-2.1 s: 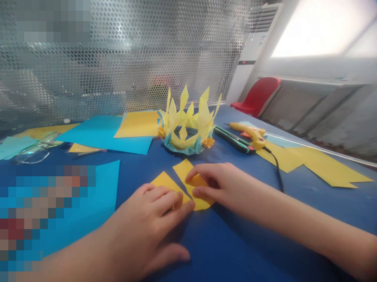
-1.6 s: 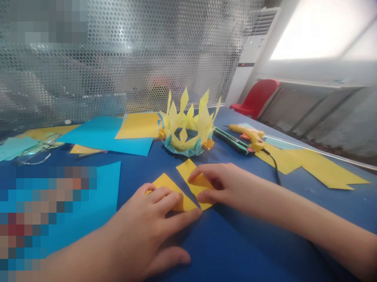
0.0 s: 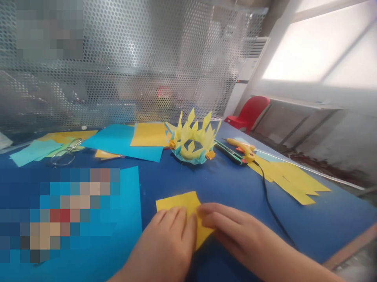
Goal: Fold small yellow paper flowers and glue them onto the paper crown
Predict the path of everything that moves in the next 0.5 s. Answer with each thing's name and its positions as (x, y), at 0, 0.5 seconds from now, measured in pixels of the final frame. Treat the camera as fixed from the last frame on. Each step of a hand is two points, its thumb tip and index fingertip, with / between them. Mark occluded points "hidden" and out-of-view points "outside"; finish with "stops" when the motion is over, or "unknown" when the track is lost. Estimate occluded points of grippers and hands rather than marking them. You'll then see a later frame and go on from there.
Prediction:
left hand: (187, 230)/(196, 218) (186, 220)/(195, 222)

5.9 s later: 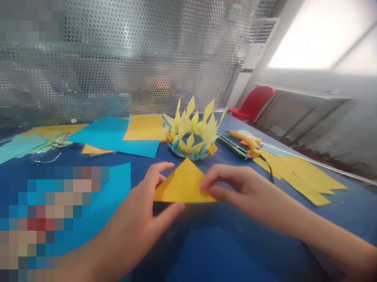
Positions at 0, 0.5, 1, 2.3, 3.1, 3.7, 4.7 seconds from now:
yellow origami paper square: (186, 186) (182, 184) (180, 193) (179, 209) (178, 197) (176, 194) (191, 197)
left hand: (177, 199)/(173, 168) (177, 176)/(165, 174) (173, 178)/(173, 185) (175, 195)/(177, 202) (176, 197)/(181, 201) (180, 195)/(184, 196) (183, 194)/(184, 213)
right hand: (204, 188)/(202, 193) (196, 176)/(191, 167) (186, 181)/(188, 182) (183, 196)/(184, 199) (182, 196)/(185, 202) (182, 193)/(185, 190) (189, 182)/(193, 190)

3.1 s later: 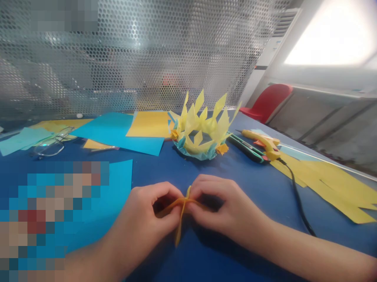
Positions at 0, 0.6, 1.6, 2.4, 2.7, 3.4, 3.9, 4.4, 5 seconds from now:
yellow origami paper square: (184, 206) (182, 201) (203, 208) (206, 202) (201, 214) (181, 199) (181, 197) (184, 205) (185, 205)
left hand: (183, 206)/(189, 212) (187, 203)/(193, 205) (192, 203)/(192, 229) (193, 199)/(194, 224) (197, 204)/(202, 208) (186, 188)/(184, 198) (184, 181)/(188, 194) (203, 218)/(193, 213) (194, 209)/(189, 215)
right hand: (190, 205)/(193, 213) (190, 201)/(194, 198) (201, 188)/(206, 199) (204, 182)/(205, 189) (195, 193)/(195, 195) (208, 201)/(190, 208) (202, 201)/(188, 208) (194, 204)/(198, 207) (189, 203)/(193, 203)

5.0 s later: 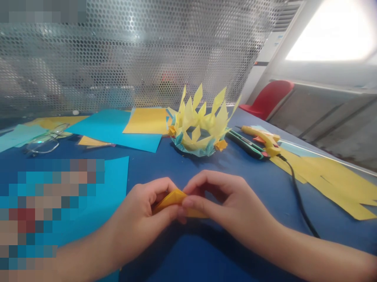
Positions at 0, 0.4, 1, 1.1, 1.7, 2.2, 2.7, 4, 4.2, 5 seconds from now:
yellow origami paper square: (177, 201) (181, 210) (178, 211) (177, 212) (198, 208) (199, 194) (192, 202) (180, 190) (180, 191) (178, 196)
left hand: (187, 206)/(182, 212) (185, 194)/(176, 214) (181, 192)/(179, 194) (180, 191)/(178, 191) (188, 197)/(185, 193) (186, 196)/(182, 197) (186, 188)/(174, 199) (185, 186)/(188, 191) (187, 191)/(188, 194) (185, 198)/(186, 208)
right hand: (181, 199)/(185, 199) (184, 195)/(188, 203) (179, 208)/(184, 203) (179, 208)/(188, 208) (193, 189)/(195, 197) (192, 187)/(195, 196) (190, 200)/(186, 183) (200, 221)/(190, 221) (200, 230)/(190, 229) (181, 201)/(193, 210)

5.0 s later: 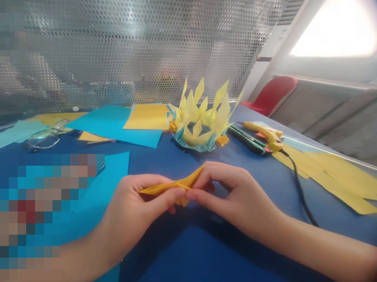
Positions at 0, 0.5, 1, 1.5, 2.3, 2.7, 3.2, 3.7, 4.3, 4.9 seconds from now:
yellow origami paper square: (179, 186) (180, 187) (181, 191) (188, 185) (192, 189) (192, 196) (182, 199) (189, 191) (179, 181) (184, 201)
left hand: (186, 188)/(187, 197) (191, 187)/(189, 190) (192, 194)/(187, 193) (187, 180)/(196, 184) (189, 188)/(198, 178) (193, 192)/(191, 203) (180, 185)/(176, 202) (186, 186)/(187, 197) (181, 179)/(172, 169) (193, 193)/(193, 179)
right hand: (183, 191)/(195, 200) (180, 195)/(200, 201) (182, 198)/(200, 202) (188, 183)/(201, 185) (190, 186)/(212, 192) (190, 188)/(206, 199) (185, 197)/(197, 209) (190, 197)/(198, 177) (193, 188)/(188, 194) (187, 191)/(196, 190)

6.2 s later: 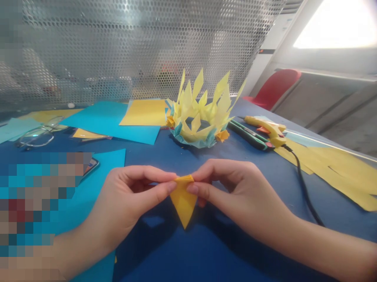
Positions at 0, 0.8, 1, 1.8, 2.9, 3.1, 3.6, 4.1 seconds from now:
yellow origami paper square: (184, 198) (185, 177) (180, 189) (179, 197) (181, 200) (178, 205) (180, 193) (181, 199)
left hand: (177, 184)/(175, 180) (182, 183)/(177, 168) (186, 193)/(191, 187) (181, 185)/(182, 183) (182, 185)/(183, 194) (179, 183)/(180, 199) (182, 180)/(183, 181) (181, 184)/(183, 188)
right hand: (183, 183)/(189, 191) (185, 187)/(193, 176) (187, 183)/(187, 183) (184, 223)/(172, 197) (181, 201)/(190, 199) (176, 208)/(190, 201) (181, 199)/(192, 189) (184, 207)/(194, 193)

